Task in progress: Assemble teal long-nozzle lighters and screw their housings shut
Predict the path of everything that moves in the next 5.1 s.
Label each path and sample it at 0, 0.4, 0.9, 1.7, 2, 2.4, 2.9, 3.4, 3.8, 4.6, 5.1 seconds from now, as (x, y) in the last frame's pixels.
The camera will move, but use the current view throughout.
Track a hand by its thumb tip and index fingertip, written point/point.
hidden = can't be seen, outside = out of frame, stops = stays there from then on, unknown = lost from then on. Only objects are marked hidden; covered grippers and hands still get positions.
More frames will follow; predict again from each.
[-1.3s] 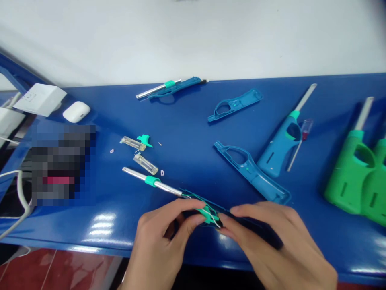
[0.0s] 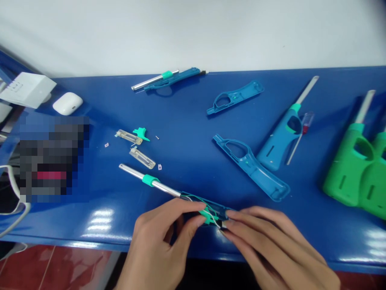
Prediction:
left hand: (198, 211)/(207, 211) (198, 213)/(209, 215) (205, 215)/(206, 213) (202, 211)/(208, 217) (203, 210)/(209, 217) (184, 212)/(194, 206) (182, 202)/(195, 201) (173, 204)/(192, 204) (181, 197)/(187, 200) (185, 200)/(190, 203) (183, 198)/(187, 203)
right hand: (244, 231)/(228, 228) (242, 233)/(220, 227) (243, 229)/(225, 224) (243, 234)/(223, 229) (242, 231)/(223, 229) (243, 232)/(226, 227) (213, 227)/(202, 210) (215, 224)/(207, 215) (228, 223)/(204, 220) (231, 222)/(204, 221) (212, 249)/(204, 224)

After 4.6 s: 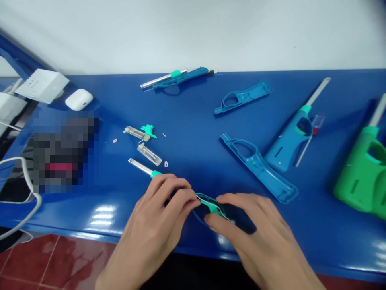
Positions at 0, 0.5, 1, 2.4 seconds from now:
right hand: (236, 222)/(209, 219) (217, 246)/(209, 222) (230, 226)/(209, 223) (230, 223)/(209, 217)

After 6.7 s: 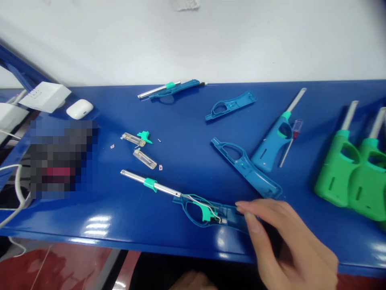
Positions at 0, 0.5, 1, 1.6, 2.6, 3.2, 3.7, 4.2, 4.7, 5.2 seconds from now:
metal nozzle with green trigger and wires: (171, 192) (171, 192) (171, 192) (176, 196) (180, 201) (175, 202) (173, 203) (171, 205) (168, 207) (168, 207)
teal lighter housing half: (229, 217) (231, 218) (228, 221) (224, 216) (228, 220) (228, 221) (227, 222) (224, 223) stops
right hand: (252, 218)/(241, 213) (251, 218)/(242, 215) (230, 225)/(227, 209) (219, 222)/(215, 204) (225, 221)/(217, 206) (223, 219)/(215, 208) (222, 223)/(209, 211) (223, 226)/(211, 214) (223, 223)/(208, 203) (224, 225)/(209, 211)

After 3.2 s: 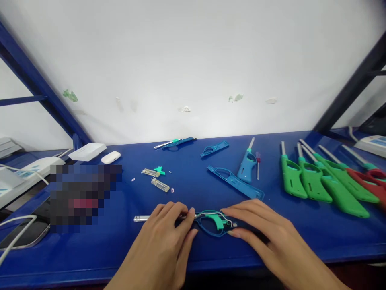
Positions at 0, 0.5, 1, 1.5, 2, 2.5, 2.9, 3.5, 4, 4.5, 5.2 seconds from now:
left hand: (187, 222)/(198, 211) (192, 222)/(197, 212) (179, 221)/(203, 209) (185, 217)/(207, 216) (189, 217)/(207, 212) (190, 217)/(206, 218) stops
right hand: (232, 228)/(222, 213) (232, 231)/(218, 217) (233, 234)/(220, 222) (233, 232)/(215, 211) (234, 231)/(218, 219) (233, 233)/(218, 213) (234, 232)/(218, 217) (234, 232)/(220, 217) (233, 232)/(220, 216) (235, 232)/(221, 220) (238, 232)/(223, 221)

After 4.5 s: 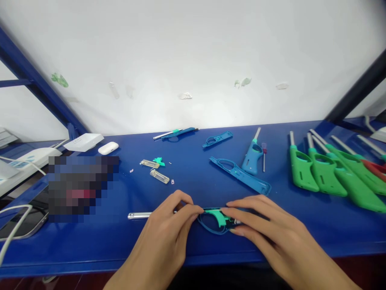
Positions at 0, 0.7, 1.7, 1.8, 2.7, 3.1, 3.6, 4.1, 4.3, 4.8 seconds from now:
teal lighter housing half: (236, 222) (236, 222) (238, 221) (238, 222) (238, 221) (228, 229) stops
clear fuel tank: (160, 176) (160, 176) (160, 176) (160, 176) (160, 176) (160, 176) (158, 179) (148, 184) (148, 179) (163, 171)
left hand: (191, 209)/(208, 212) (190, 209)/(206, 213) (185, 212)/(205, 212) (187, 212)/(204, 213) (187, 213)/(203, 212) (158, 186)/(167, 184) (144, 183)/(162, 176) (146, 184)/(154, 181) (142, 181)/(153, 168) (160, 174)/(162, 158)
right hand: (238, 226)/(223, 213) (241, 225)/(225, 214) (233, 228)/(224, 207) (233, 227)/(224, 207) (243, 218)/(231, 204) (239, 204)/(228, 199) (175, 187)/(174, 181) (177, 184)/(177, 180) (178, 184)/(179, 181) (161, 175)/(166, 182)

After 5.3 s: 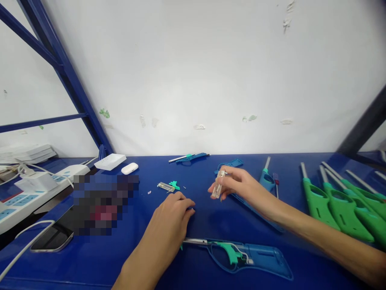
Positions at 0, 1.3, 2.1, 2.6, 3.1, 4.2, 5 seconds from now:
clear fuel tank: (219, 184) (216, 213) (215, 210) (215, 211) (215, 209) (212, 220) (218, 208)
small white plastic clip: hidden (201, 203) (202, 202) (200, 204) (200, 204) (201, 213) (203, 201)
left hand: (189, 208)/(196, 208) (201, 201)/(202, 206) (196, 205)/(203, 206) (191, 204)/(200, 205) (191, 204)/(198, 209) (186, 210)/(201, 214) (192, 206)/(201, 207)
right hand: (213, 177)/(218, 186) (205, 216)/(207, 222) (207, 214)/(205, 220) (206, 216)/(203, 221) (207, 214)/(204, 218) (207, 232)/(205, 234) (209, 211)/(209, 222)

